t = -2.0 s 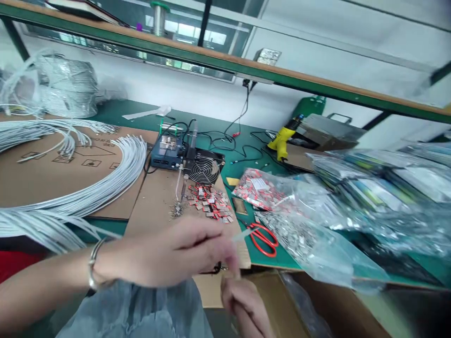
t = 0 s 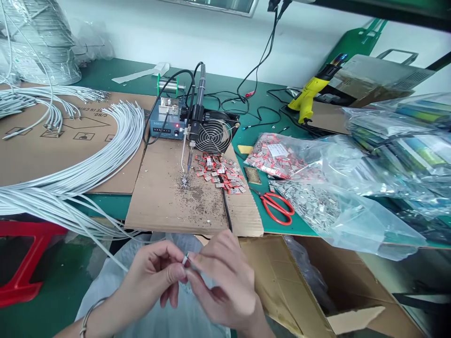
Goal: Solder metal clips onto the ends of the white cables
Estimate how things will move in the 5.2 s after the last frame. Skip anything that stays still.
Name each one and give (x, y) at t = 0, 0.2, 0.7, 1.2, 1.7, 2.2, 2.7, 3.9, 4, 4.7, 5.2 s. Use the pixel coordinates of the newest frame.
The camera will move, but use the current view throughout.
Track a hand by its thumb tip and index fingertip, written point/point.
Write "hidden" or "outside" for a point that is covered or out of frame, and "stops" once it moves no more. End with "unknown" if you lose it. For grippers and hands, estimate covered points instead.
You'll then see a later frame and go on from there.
white cable: (113, 257) (117, 251) (121, 250) (112, 254) (108, 262) (99, 259) (96, 229) (148, 208) stops
small red and silver metal clip: hidden hidden hidden hidden hidden hidden (231, 190) (191, 175) stops
left hand: (191, 263)/(182, 273) (187, 260)/(180, 283) (193, 258)/(185, 278) (193, 258)/(187, 267) (191, 259)/(178, 266) (188, 254)/(173, 264) (152, 237)/(149, 247) (186, 177)/(186, 184) stops
right hand: (190, 265)/(185, 263) (188, 264)/(185, 263) (187, 261)/(192, 271) (194, 254)/(195, 248) (189, 252)/(196, 264) (182, 248)/(189, 258) (236, 194)/(232, 192) (189, 175)/(190, 177) stops

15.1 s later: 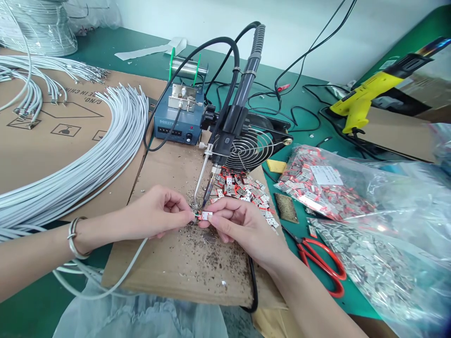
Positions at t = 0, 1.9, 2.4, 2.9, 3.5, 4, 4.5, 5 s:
white cable: hidden hidden (80, 155) hidden outside outside outside outside

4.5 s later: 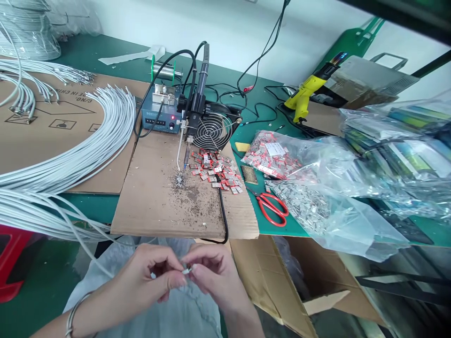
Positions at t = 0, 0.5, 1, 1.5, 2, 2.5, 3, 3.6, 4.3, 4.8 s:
white cable: (99, 265) (87, 265) (87, 272) (100, 265) (103, 264) (81, 244) (133, 230) (139, 215) (141, 208) (141, 208)
small red and silver metal clip: hidden hidden hidden hidden hidden (225, 184) (212, 180) (196, 188) (187, 173) (188, 173)
left hand: (186, 275)/(179, 289) (191, 275)/(175, 284) (190, 275)/(177, 281) (183, 264)/(175, 288) (185, 269)/(174, 291) (157, 256)/(152, 266) (169, 186)/(166, 190) (179, 180)/(180, 186) (180, 176)/(180, 183) (180, 176)/(181, 183)
right hand: (188, 271)/(181, 268) (183, 262)/(186, 275) (187, 262)/(188, 259) (181, 271)/(180, 265) (179, 278)/(189, 283) (227, 192)/(222, 190) (214, 184)/(212, 181) (194, 186)/(199, 186) (185, 174)/(187, 174) (185, 174)/(188, 175)

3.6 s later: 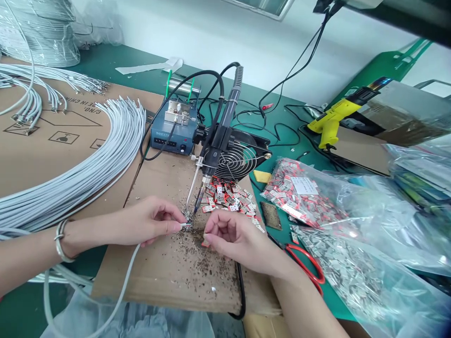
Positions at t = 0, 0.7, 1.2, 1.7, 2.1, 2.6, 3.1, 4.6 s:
white cable: (128, 277) (131, 269) stops
small red and silver metal clip: (206, 240) (196, 218) stops
right hand: (203, 236)/(210, 237) (194, 221)/(195, 216) stops

